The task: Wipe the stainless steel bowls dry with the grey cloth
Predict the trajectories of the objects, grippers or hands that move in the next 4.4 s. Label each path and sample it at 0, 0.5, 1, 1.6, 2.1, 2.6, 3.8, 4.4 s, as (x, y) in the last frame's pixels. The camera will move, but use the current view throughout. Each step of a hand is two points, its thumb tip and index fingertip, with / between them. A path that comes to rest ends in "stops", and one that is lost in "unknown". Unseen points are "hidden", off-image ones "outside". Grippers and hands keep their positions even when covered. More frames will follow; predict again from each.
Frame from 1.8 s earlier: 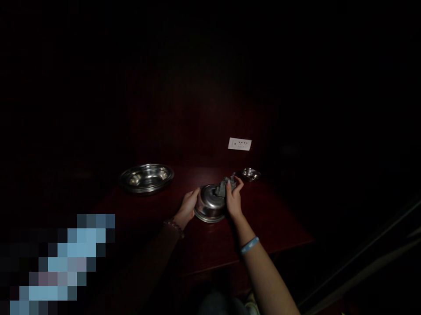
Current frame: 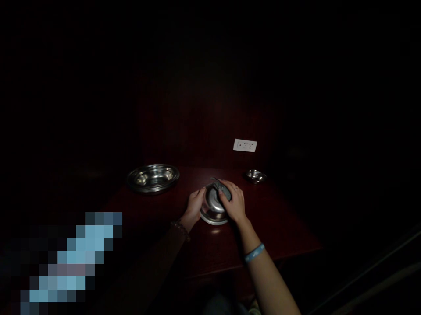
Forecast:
medium stainless steel bowl: (214, 205) (203, 188) (207, 191) (213, 191) (213, 190) (212, 189) (217, 197) (218, 180)
grey cloth: (223, 190) (219, 185) (207, 187) (232, 183) (238, 182) (238, 185) (235, 186) (232, 187)
left hand: (207, 188)/(209, 189) (190, 188)/(193, 187) (202, 188)/(202, 189) (199, 182)/(202, 187) (196, 181)/(200, 185) (194, 181)/(199, 185) (205, 180)/(207, 181) (203, 181)/(208, 180)
right hand: (220, 193)/(219, 182) (217, 196)/(215, 182) (202, 204)/(198, 189) (232, 188)/(230, 178) (244, 185)/(241, 179) (246, 184)/(234, 181) (238, 184)/(225, 186) (232, 184)/(226, 183)

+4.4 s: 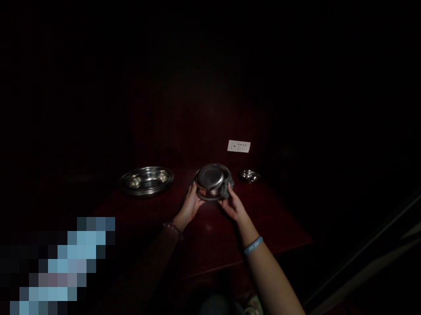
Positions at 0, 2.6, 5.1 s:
medium stainless steel bowl: (212, 181) (218, 186) (214, 195)
grey cloth: (226, 187) (235, 188) hidden
left hand: (197, 183)/(202, 182) (206, 184)/(203, 181) (205, 187)/(207, 183)

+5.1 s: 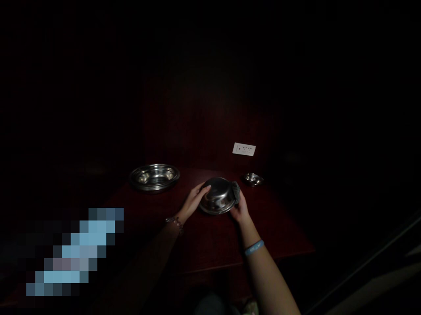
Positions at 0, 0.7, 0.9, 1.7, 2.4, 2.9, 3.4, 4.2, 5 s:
medium stainless steel bowl: (218, 195) (224, 182) (223, 182) (214, 190) (215, 195) (214, 193) (214, 200) (223, 185) (213, 183)
grey cloth: hidden (238, 187) (235, 188) (231, 190) (233, 192) (232, 191) (231, 192) (241, 189) (226, 189)
left hand: (210, 187)/(212, 183) (207, 184)/(207, 181) (206, 185)/(214, 186) (197, 182)/(206, 180) (199, 182)/(208, 182) (197, 181)/(206, 182) (203, 184)/(205, 190) (205, 184)/(210, 188) (205, 182)/(205, 183)

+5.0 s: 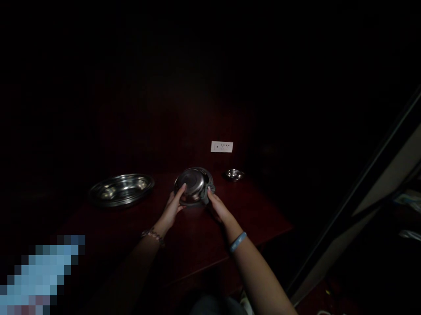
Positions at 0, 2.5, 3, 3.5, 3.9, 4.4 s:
medium stainless steel bowl: (193, 186) (203, 217) (202, 218) (205, 220) stops
grey cloth: (208, 190) (224, 211) (223, 210) (227, 212) stops
right hand: (208, 189)/(200, 190) (228, 207)/(215, 216) (227, 207)/(213, 214) (231, 208)/(217, 212) stops

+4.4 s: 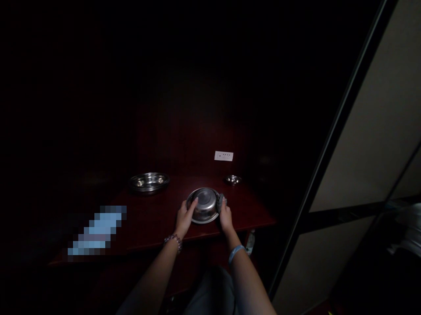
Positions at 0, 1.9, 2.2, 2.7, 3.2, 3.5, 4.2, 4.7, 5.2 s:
medium stainless steel bowl: (204, 205) (204, 206) (201, 207) (203, 198) (204, 205) (210, 197) (203, 202) (203, 200) (203, 207)
left hand: (197, 201)/(195, 201) (198, 201)/(197, 199) (191, 199)/(191, 194) (189, 198)/(192, 197) (188, 198)/(193, 201) (191, 199)/(195, 199) (186, 200)/(189, 195) stops

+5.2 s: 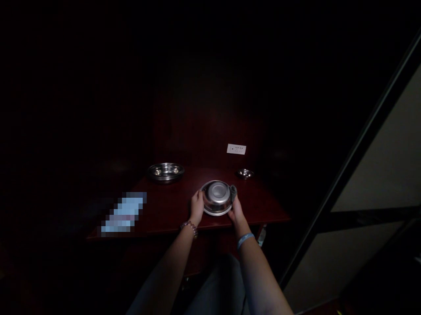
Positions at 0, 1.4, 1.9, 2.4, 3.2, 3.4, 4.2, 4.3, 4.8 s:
left hand: (202, 190)/(206, 191) (208, 188)/(204, 185) (209, 189)/(206, 186) stops

